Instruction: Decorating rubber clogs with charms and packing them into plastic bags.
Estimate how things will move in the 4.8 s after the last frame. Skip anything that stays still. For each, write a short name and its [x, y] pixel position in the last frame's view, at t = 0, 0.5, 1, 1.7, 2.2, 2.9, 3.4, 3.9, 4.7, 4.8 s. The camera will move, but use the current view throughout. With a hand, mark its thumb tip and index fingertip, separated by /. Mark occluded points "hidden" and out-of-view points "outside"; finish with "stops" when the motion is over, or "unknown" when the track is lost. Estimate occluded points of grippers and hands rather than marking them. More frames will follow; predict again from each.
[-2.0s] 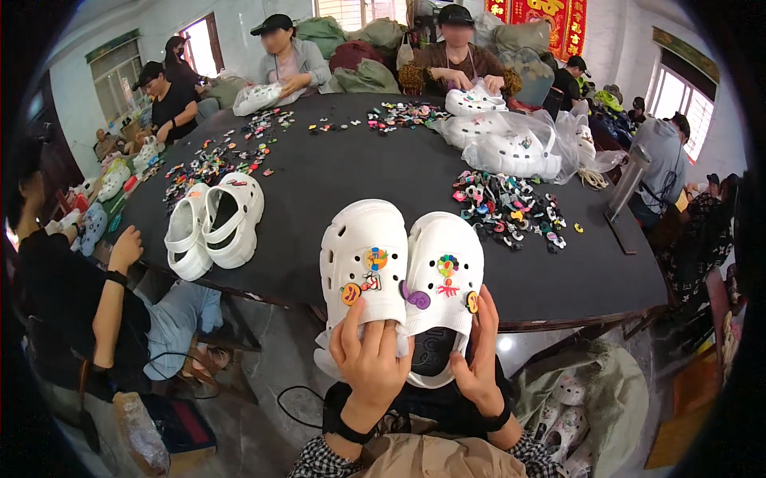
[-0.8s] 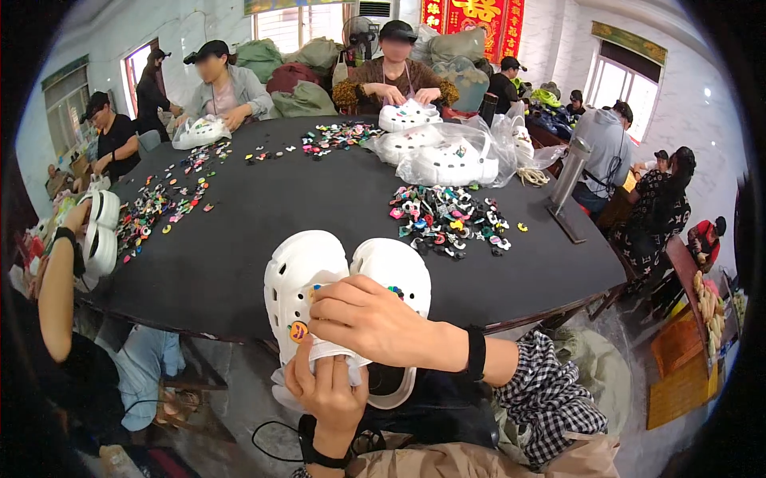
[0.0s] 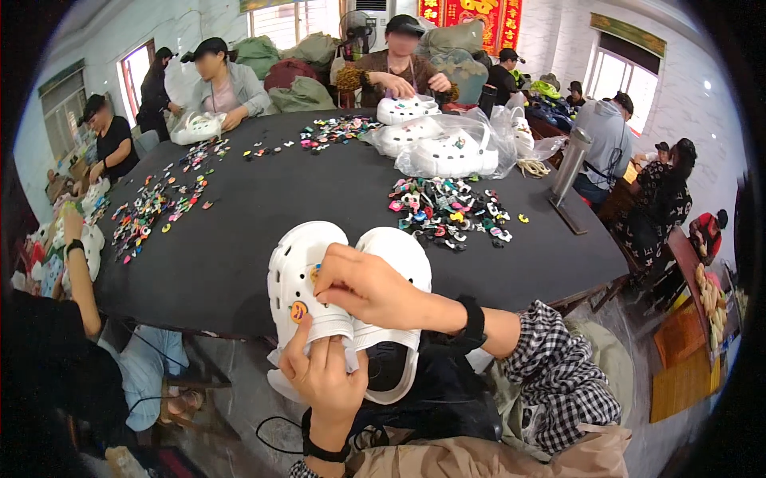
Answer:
white clog stuffed with plastic bag: [305, 293] [314, 293] [310, 289] [310, 287] [312, 290] [279, 230] [310, 217] [296, 225] stops
white clog with charms: [393, 305] [393, 305] [393, 305] [393, 305] [393, 305] [364, 228] [374, 218] [357, 235] [356, 253] [356, 253]
pink starburst charm: [393, 303] [393, 303] [395, 300] [419, 273] [435, 254] hidden hidden hidden hidden hidden
left hand: [356, 352]/[334, 334] [355, 346]/[335, 329] [354, 346]/[331, 329] [353, 339]/[331, 324] [351, 350]/[332, 338] [296, 298]/[279, 281] [315, 279]/[292, 258] [315, 286]/[295, 275] [312, 285]/[288, 268] [310, 286]/[286, 269]
right hand: [325, 301]/[325, 293] [367, 233]/[360, 231] [403, 309]/[379, 285] [395, 301]/[400, 295] [446, 236]/[437, 245] [535, 120]/[525, 114] [447, 198]/[446, 184] [446, 213]/[436, 201] [466, 196]/[462, 190] [463, 192]/[459, 185]

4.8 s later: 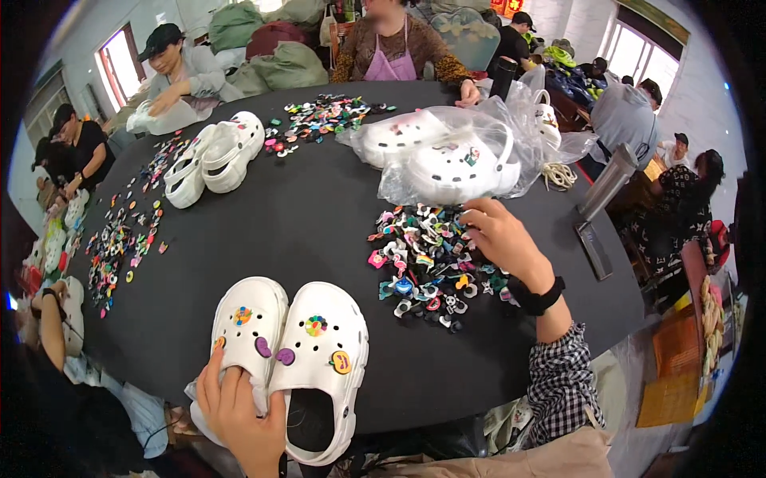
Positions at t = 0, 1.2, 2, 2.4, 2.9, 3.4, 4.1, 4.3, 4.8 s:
left hand: [274, 394]/[245, 375] [273, 395]/[242, 369] [285, 434]/[298, 390] [288, 429]/[295, 381] [295, 461]/[300, 416] unknown
right hand: [473, 232]/[468, 222] [430, 222]/[432, 228] [437, 214]/[429, 212] [423, 241]/[399, 238] [446, 248]/[440, 256] [452, 218]/[442, 219] [453, 229]/[449, 227] [416, 228]/[412, 227] [408, 229]/[406, 226]

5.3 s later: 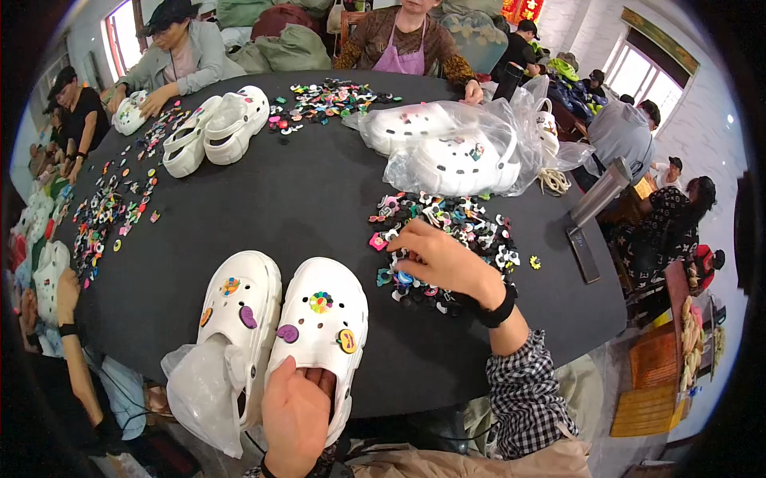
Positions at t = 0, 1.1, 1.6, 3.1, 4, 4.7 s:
white clog with charms: [318, 339] [324, 340] [323, 340] [343, 344] stops
left hand: [286, 359]/[307, 336] [285, 368]/[295, 380] [284, 369]/[298, 367] [547, 274]/[533, 219] [394, 239]/[405, 231] [421, 238]/[434, 234]
right hand: [402, 264]/[396, 252] [423, 241]/[426, 240] [414, 255]/[414, 242] [496, 199]/[487, 193] [457, 230]/[455, 221] [456, 228]/[454, 215]

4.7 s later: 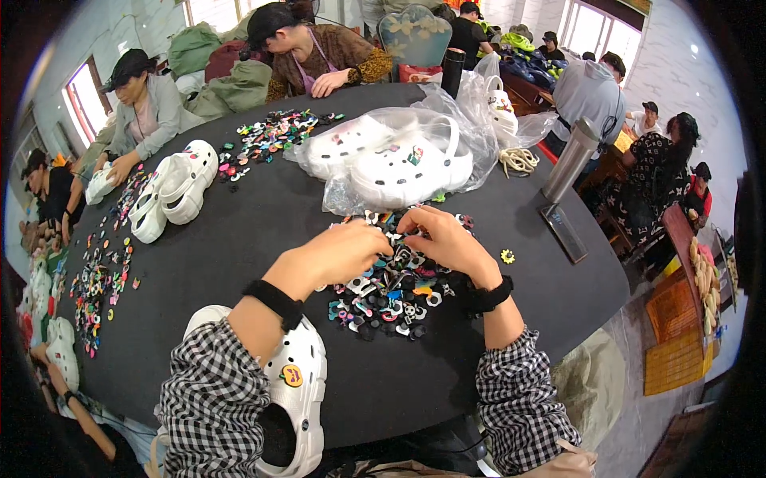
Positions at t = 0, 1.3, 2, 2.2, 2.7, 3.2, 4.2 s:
blue multicolored charm: hidden [404, 237] [398, 237] [399, 232] [400, 229] [416, 209] [419, 227]
round teal charm: hidden [367, 238] [362, 236] [354, 221] [309, 156] [86, 281] hidden
left hand: [374, 260]/[388, 253] [357, 241]/[372, 238] [356, 230]/[368, 236] [350, 219]/[364, 222] [310, 142]/[322, 149] [78, 258]/[94, 261] [202, 346]/[217, 342]
right hand: [410, 241]/[405, 229] [411, 244]/[400, 233] [403, 242]/[394, 230] [405, 238]/[394, 225] [406, 239]/[395, 222] [419, 215]/[410, 202] [427, 231]/[419, 223]

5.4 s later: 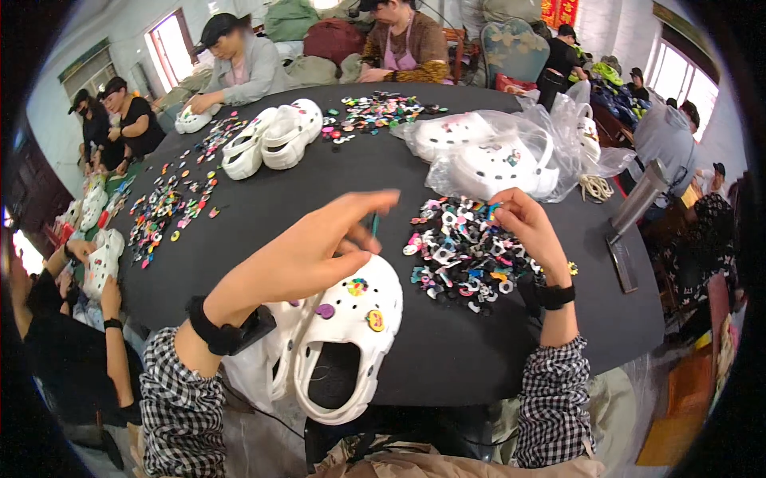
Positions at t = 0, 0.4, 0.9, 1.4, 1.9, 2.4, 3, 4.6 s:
blue multicolored charm: [494, 213] [509, 198] [390, 277] [361, 306] [360, 313] [360, 313] [351, 313] [349, 313]
left hand: [361, 270]/[390, 230] [332, 323]/[365, 271] [339, 349]/[344, 307] [347, 322]/[345, 310] [338, 329]/[341, 312] [341, 329]/[342, 309] [323, 335]/[334, 307] [326, 334]/[334, 315]
right hand: [498, 212]/[492, 205] [510, 199]/[505, 194] [398, 281]/[393, 268] [364, 299]/[363, 291] [363, 307]/[363, 301] [358, 308]/[359, 297] [353, 304]/[354, 299] [370, 307]/[349, 312]

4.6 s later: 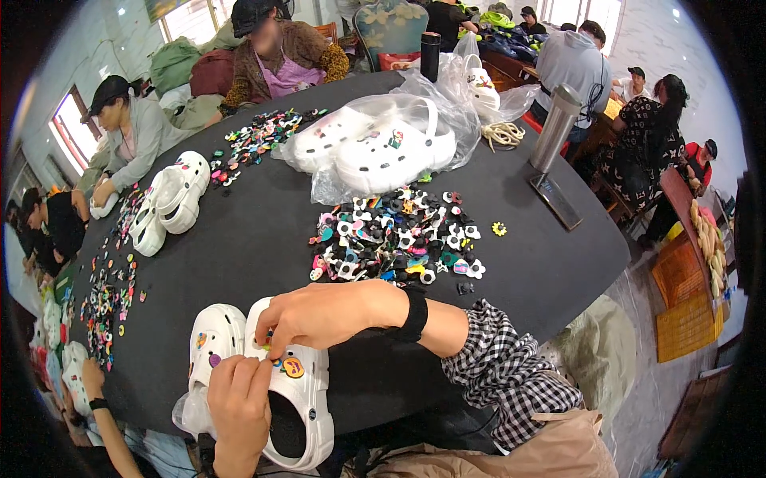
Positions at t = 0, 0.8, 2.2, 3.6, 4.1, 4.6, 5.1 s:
left hand: [265, 385]/[264, 367] [271, 398]/[269, 368] [270, 405]/[266, 371] [261, 313]/[262, 281] [267, 313]/[271, 276] [296, 338]/[302, 297] [374, 284]/[388, 264]
right hand: [293, 348]/[277, 359] [450, 209]/[438, 201] [440, 207]/[435, 203] [428, 236]/[426, 224] [446, 223]/[439, 206] [416, 247]/[403, 238] [435, 242]/[421, 234]

